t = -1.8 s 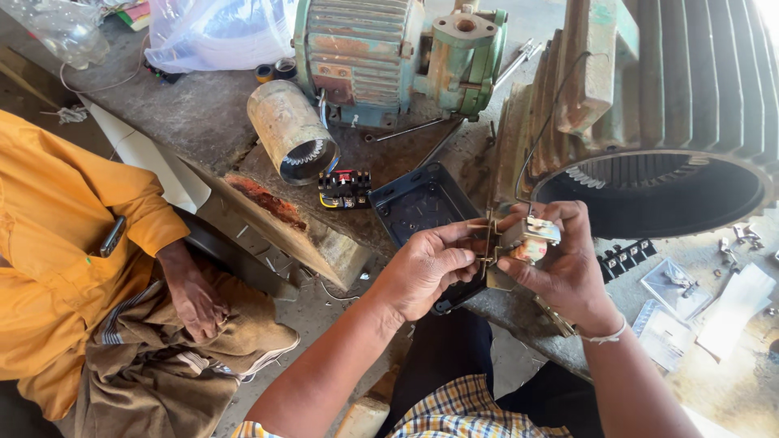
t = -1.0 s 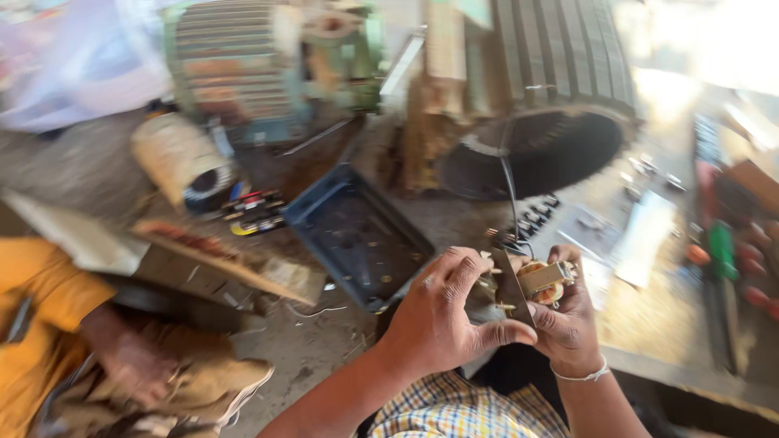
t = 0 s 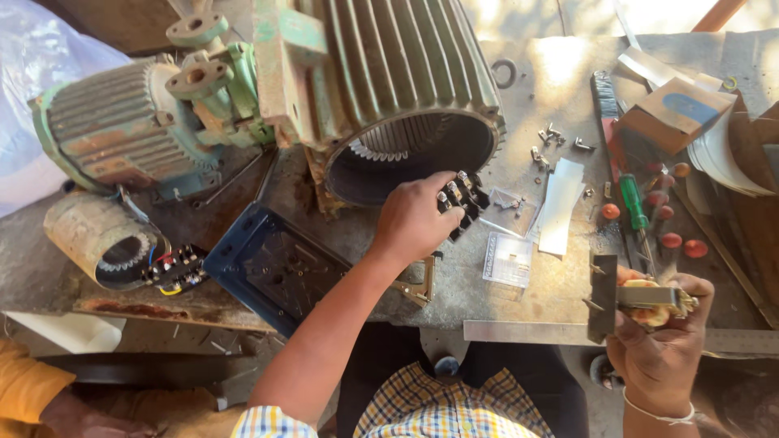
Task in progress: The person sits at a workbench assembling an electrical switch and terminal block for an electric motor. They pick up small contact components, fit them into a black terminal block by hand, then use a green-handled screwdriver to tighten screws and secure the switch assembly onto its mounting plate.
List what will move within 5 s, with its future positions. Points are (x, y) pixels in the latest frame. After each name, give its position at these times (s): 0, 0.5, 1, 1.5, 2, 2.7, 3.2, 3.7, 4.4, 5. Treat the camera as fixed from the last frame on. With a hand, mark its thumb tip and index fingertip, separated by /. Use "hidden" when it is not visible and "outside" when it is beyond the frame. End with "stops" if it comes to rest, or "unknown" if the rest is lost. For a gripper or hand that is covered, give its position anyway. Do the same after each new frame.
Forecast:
coil assembly on metal mounting plate: (635, 299) (581, 291) (569, 294) (554, 288) (554, 289) (553, 285) (580, 272) (566, 288) (545, 311) hidden
black terminal block: (463, 202) (467, 244) (473, 253) (476, 256) (481, 260) (507, 270) (575, 266) (575, 277) (575, 294) (554, 298)
left hand: (456, 214)/(451, 179) (465, 272)/(455, 209) (479, 292)/(457, 216) (487, 297)/(463, 216) (492, 302)/(472, 218) (526, 321)/(501, 236) (376, 272)/(383, 263) (310, 298)/(310, 298) (443, 305)/(450, 292) (502, 298)/(506, 289)
right hand: (615, 318)/(665, 298) (555, 312)/(616, 282) (541, 308)/(596, 283) (529, 304)/(577, 275) (528, 304)/(574, 275) (526, 303)/(574, 271) (564, 279)/(575, 245) (602, 268)/(588, 236) (607, 311)/(571, 262) (568, 308)/(567, 259)

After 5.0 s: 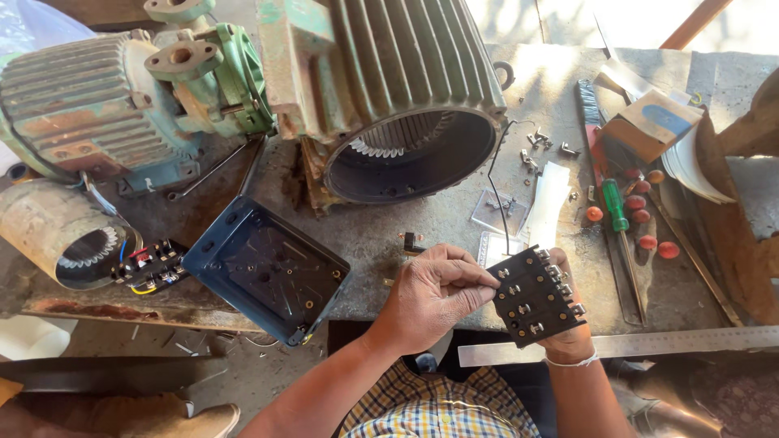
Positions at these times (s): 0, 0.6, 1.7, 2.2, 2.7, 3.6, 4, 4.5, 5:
coil assembly on metal mounting plate: hidden hidden (542, 270) (485, 269) (449, 278) (431, 292) (427, 280) (421, 283) (419, 285)
black terminal block: (536, 296) (534, 299) (503, 258) (451, 254) (413, 250) (406, 256) (403, 249) (395, 249) (394, 249)
green-handled screwdriver: (620, 225) (620, 225) (620, 225) (620, 225) (621, 219) (622, 213) (687, 218) (548, 393) (516, 384)
left hand: (488, 296)/(492, 286) (492, 292)/(489, 275) (501, 316)/(469, 231) (473, 286)/(445, 229) (432, 290)/(424, 264) (419, 303)/(423, 275) (419, 295)/(421, 265) (409, 297)/(413, 266) (409, 298)/(409, 265)
right hand: (545, 305)/(544, 258) (548, 282)/(530, 249) (506, 295)/(545, 253) (457, 295)/(499, 251) (608, 212)/(612, 191) (602, 196)/(620, 165) (644, 262)/(656, 213) (597, 422)/(569, 384) (555, 418)/(541, 379)

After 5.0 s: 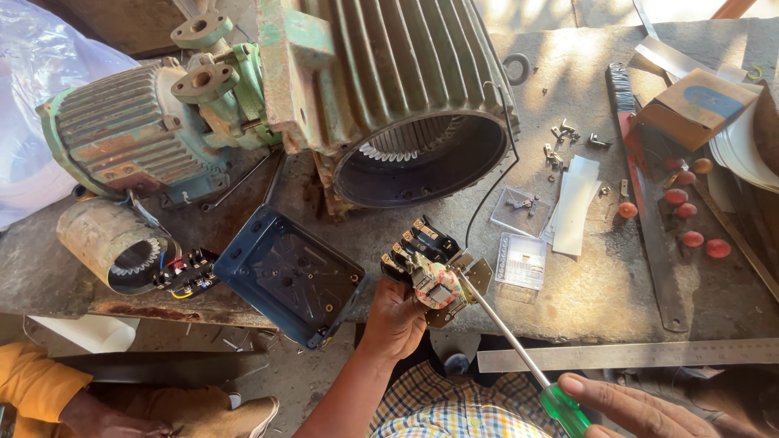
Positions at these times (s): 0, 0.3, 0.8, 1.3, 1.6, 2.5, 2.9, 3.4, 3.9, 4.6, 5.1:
coil assembly on metal mounting plate: (442, 286) (441, 285) (441, 281) (436, 280) (438, 280) (431, 278) (427, 278) (427, 278) (424, 275) (420, 276) (413, 277)
black terminal block: (416, 251) (415, 250) (415, 248) (409, 248) (411, 250) (403, 250) (399, 250) (399, 250) (396, 248) (392, 249) (385, 249)
green-handled screwdriver: (548, 389) (536, 387) (516, 373) (511, 360) (507, 355) (503, 343) (499, 346) (504, 349) (493, 348) (495, 344) (483, 349)
left hand: (432, 299)/(432, 266) (429, 299)/(431, 268) (428, 296)/(430, 267) (426, 293)/(430, 266) (428, 292)/(426, 264) (425, 292)/(425, 266) (420, 292)/(420, 262) (414, 292)/(417, 262) (414, 290)/(413, 258) (409, 289)/(407, 257) (404, 290)/(400, 259)
right hand: (592, 426)/(577, 385) (576, 426)/(565, 388) (555, 427)/(538, 386) outside/(546, 387) (535, 427)/(536, 374) (522, 427)/(534, 360) (522, 427)/(533, 361) (520, 427)/(527, 364) (515, 434)/(521, 364) (506, 421)/(522, 361) (495, 418)/(493, 390)

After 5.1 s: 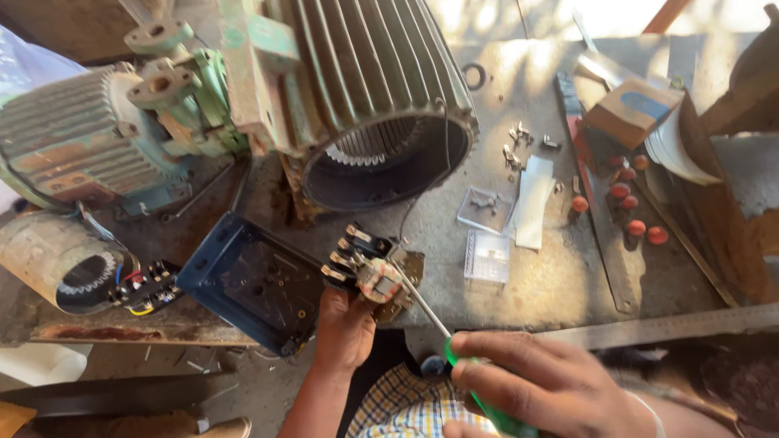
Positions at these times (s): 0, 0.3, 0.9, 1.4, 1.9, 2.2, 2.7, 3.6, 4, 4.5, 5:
green-handled screwdriver: (453, 342) (459, 336) (455, 327) (447, 330) (456, 326) (455, 326) (458, 324) (456, 322) (455, 320) stops
right hand: (468, 410)/(464, 381) (465, 407)/(456, 413) (476, 400)/(467, 390) (466, 395)/(466, 385) (476, 396)/(470, 381) (480, 405)/(471, 388) (483, 397)/(473, 384) (480, 400)/(478, 383) (478, 401)/(479, 376) (476, 391)/(479, 371) (486, 381)/(482, 368)

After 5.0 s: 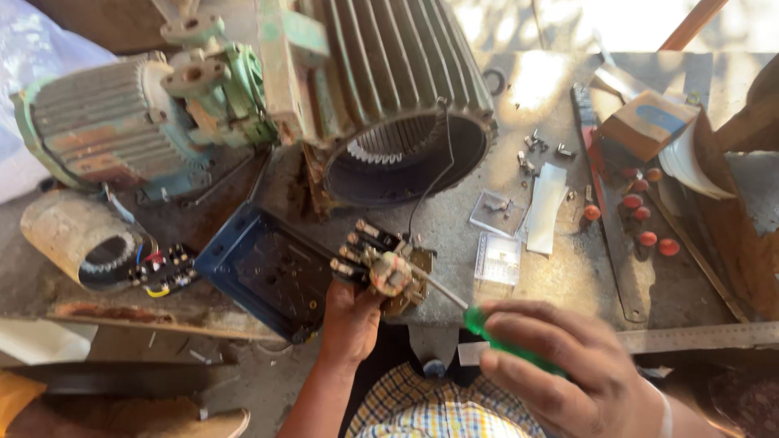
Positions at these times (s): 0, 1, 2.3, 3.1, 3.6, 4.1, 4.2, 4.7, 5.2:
coil assembly on metal mounting plate: (394, 275) (404, 277) (465, 231) (480, 235) (458, 239) (451, 233) (449, 233) (453, 230) (448, 237)
black terminal block: (364, 251) (372, 250) (501, 255) (525, 237) (497, 242) (491, 250) (488, 251) (492, 246) (457, 244)
green-handled screwdriver: (471, 314) (571, 336) (495, 353) (510, 339) (492, 339) (486, 347) (484, 347) (484, 348) (486, 360)
left hand: (382, 288)/(376, 254) (389, 290)/(385, 257) (507, 317)/(466, 263) (300, 268)/(300, 266) (373, 278)/(375, 271) (460, 274)/(465, 261) (460, 279)/(463, 263) (455, 296)/(467, 252) (428, 288)/(425, 247)
right hand: (496, 380)/(496, 363) (573, 356)/(661, 321) (500, 305)/(484, 295) (535, 266)/(528, 284) (502, 266)/(487, 266) (491, 281)/(478, 280) (489, 281)/(478, 280) (492, 274)/(480, 275) (455, 284)/(453, 294)

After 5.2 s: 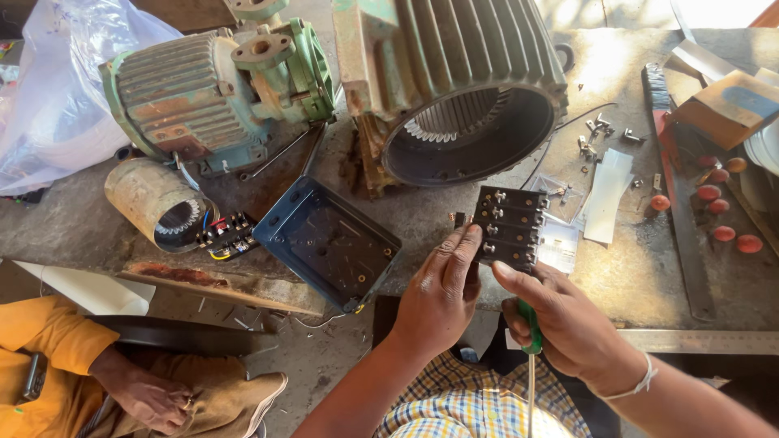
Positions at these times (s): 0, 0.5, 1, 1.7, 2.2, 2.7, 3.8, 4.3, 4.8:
coil assembly on metal mounting plate: (498, 220) (492, 227) (487, 234) (452, 217) (452, 216) (448, 217) (463, 238) (468, 240) (451, 245)
black terminal block: (509, 227) (508, 228) (466, 209) (410, 194) (412, 191) (407, 193) (415, 221) (425, 214) (417, 213)
green-handled screwdriver: (533, 347) (533, 350) (573, 313) (576, 302) (560, 296) (556, 294) (542, 304) (540, 306) (526, 312)
left hand: (475, 271)/(476, 229) (473, 268)/(472, 222) (455, 240)/(440, 206) (426, 236)/(417, 223) (425, 237)/(419, 224) (421, 241)/(412, 224) (418, 256)/(393, 223) (421, 258)/(388, 223) (411, 256)/(385, 223)
right hand: (505, 268)/(500, 278) (497, 268)/(497, 283) (500, 302)/(483, 259) (617, 326)/(648, 307) (593, 338)/(621, 332) (592, 334)/(608, 320) (542, 325)/(554, 304) (543, 321)/(554, 302) (528, 326)/(536, 305)

